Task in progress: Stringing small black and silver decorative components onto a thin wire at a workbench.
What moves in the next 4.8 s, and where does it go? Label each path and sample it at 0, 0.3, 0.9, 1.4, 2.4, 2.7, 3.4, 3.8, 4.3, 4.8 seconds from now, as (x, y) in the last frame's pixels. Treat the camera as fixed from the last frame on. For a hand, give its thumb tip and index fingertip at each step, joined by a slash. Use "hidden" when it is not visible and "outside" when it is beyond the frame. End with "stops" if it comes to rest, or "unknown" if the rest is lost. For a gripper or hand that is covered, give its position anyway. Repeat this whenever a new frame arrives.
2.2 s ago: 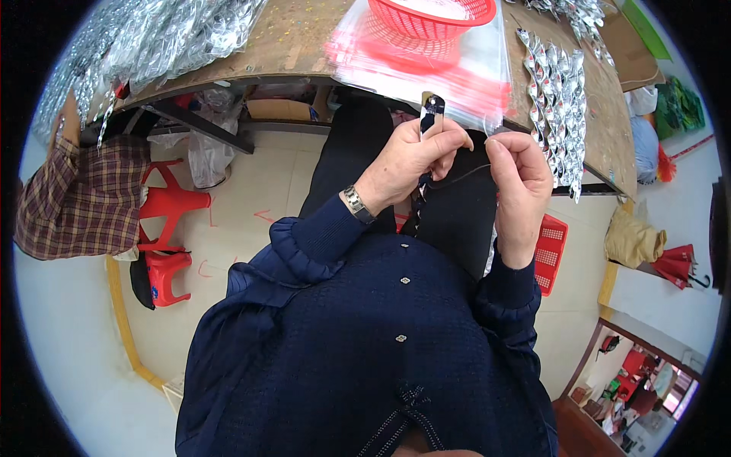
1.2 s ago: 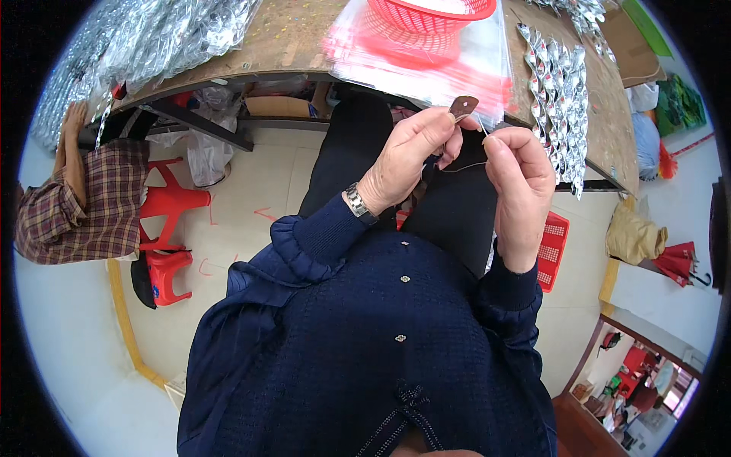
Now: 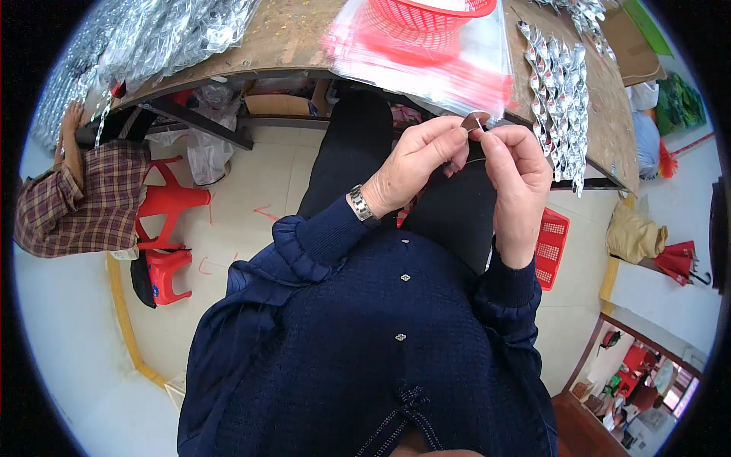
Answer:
twisted shiny silver spiral strip: (439, 173) (478, 129) (487, 141) (487, 154) (466, 138) (460, 137) (422, 132) (422, 132) (412, 159) hidden
thin silver string: (479, 159) (482, 158) (488, 161) (478, 165) (458, 144) (453, 143) (463, 127) (470, 123) (467, 131) (474, 120)
left hand: (458, 132)/(480, 124) (464, 141)/(484, 130) (476, 157)/(487, 153) (476, 149)/(493, 153) (466, 124)/(469, 127) (453, 125)/(456, 128) (373, 54)/(393, 55) (399, 52)/(415, 54) (448, 88)/(463, 88) (459, 107)/(469, 84)
right hand: (489, 137)/(485, 136) (493, 141)/(488, 140) (499, 145)/(500, 147) (502, 157)/(499, 151) (479, 141)/(474, 134) (475, 148)/(470, 131) (518, 189)/(509, 175) (521, 150)/(514, 145) (497, 134)/(494, 125) (480, 137)/(477, 115)

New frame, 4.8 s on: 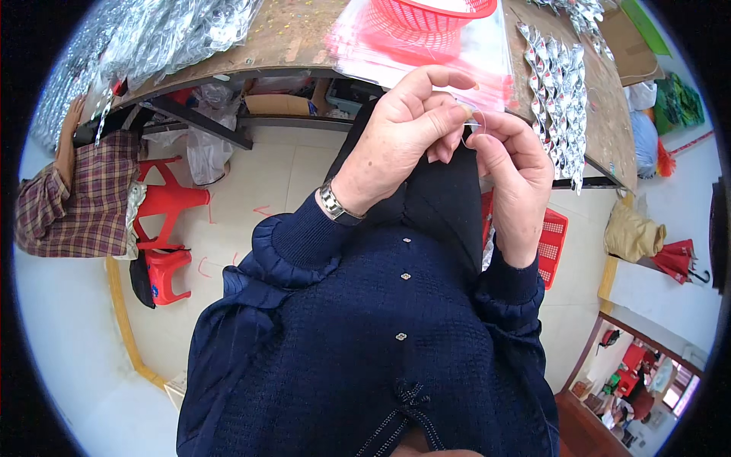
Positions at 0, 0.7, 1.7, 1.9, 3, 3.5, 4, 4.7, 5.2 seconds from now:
thin silver string: (477, 119) (479, 136) (470, 126) (469, 126) (470, 124) (468, 121) (472, 134) (486, 134) (488, 133)
left hand: (464, 106)/(472, 84) (467, 136)/(473, 128) unknown
right hand: (483, 136)/(480, 114) (492, 132)/(489, 127) (468, 142)/(473, 108) (467, 140)/(472, 106) (461, 144)/(469, 108) (477, 140)/(472, 113) (484, 135)/(478, 126) (499, 132)/(496, 132) (517, 135)/(514, 108)

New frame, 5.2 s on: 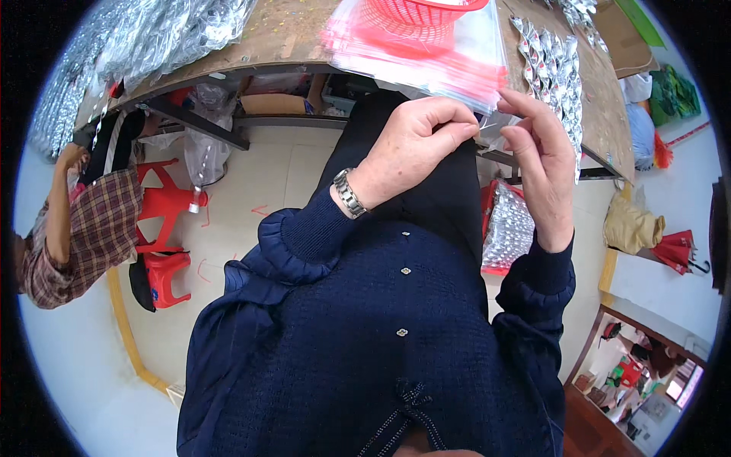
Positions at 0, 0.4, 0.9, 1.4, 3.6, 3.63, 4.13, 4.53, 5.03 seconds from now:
thin silver string: (484, 122) (483, 137) (493, 131) (502, 111) (490, 143) (490, 143) (488, 149) (484, 138) (483, 141)
left hand: (471, 128)/(475, 132) (473, 133)/(474, 135) (473, 130)/(478, 134) (480, 119)/(487, 122) (480, 141)/(486, 150) (481, 143)/(487, 152) (482, 150)/(483, 160) (477, 143)/(480, 153) (478, 147)/(480, 154)
right hand: (513, 123)/(509, 97) (495, 139)/(497, 133) (513, 135)/(510, 137) (545, 135)/(542, 136) (502, 144)/(497, 140) (502, 144)/(497, 140) (497, 143)/(492, 138) (503, 145)/(499, 138) (491, 146)/(487, 144)

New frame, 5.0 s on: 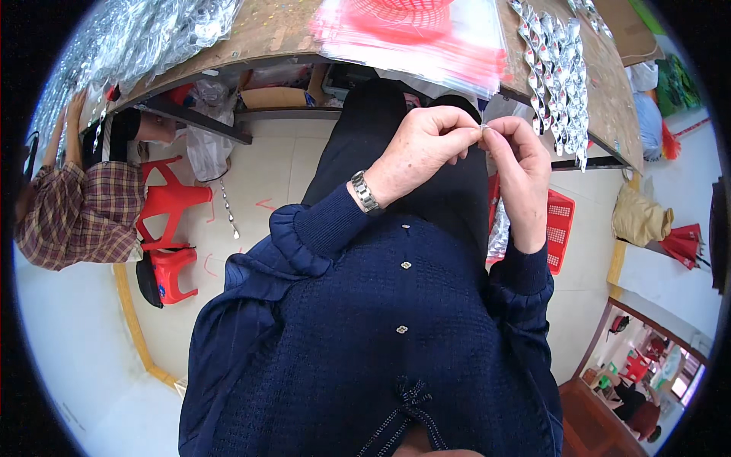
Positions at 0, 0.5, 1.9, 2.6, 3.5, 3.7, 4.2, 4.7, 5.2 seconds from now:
thin silver string: (482, 127) (483, 125) (479, 127) (476, 129) (475, 128) (475, 130) (482, 137) (518, 136) (508, 144)
right hand: (491, 132)/(486, 130) (490, 133)/(486, 133) (489, 135)/(490, 132) (487, 134)/(489, 132) (493, 130)/(477, 130) (497, 129)/(477, 130) (497, 130)/(489, 132) (608, 140)/(596, 142) (558, 117)/(550, 123)

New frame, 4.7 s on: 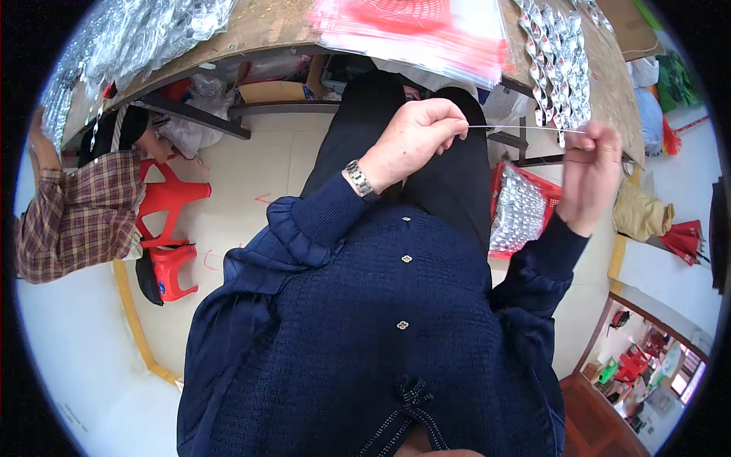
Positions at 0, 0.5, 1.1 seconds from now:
left hand: (463, 124)/(466, 135) (490, 148)/(488, 159) (482, 144)/(484, 155)
right hand: (611, 133)/(599, 134) (561, 108)/(553, 114) (582, 107)/(575, 113)

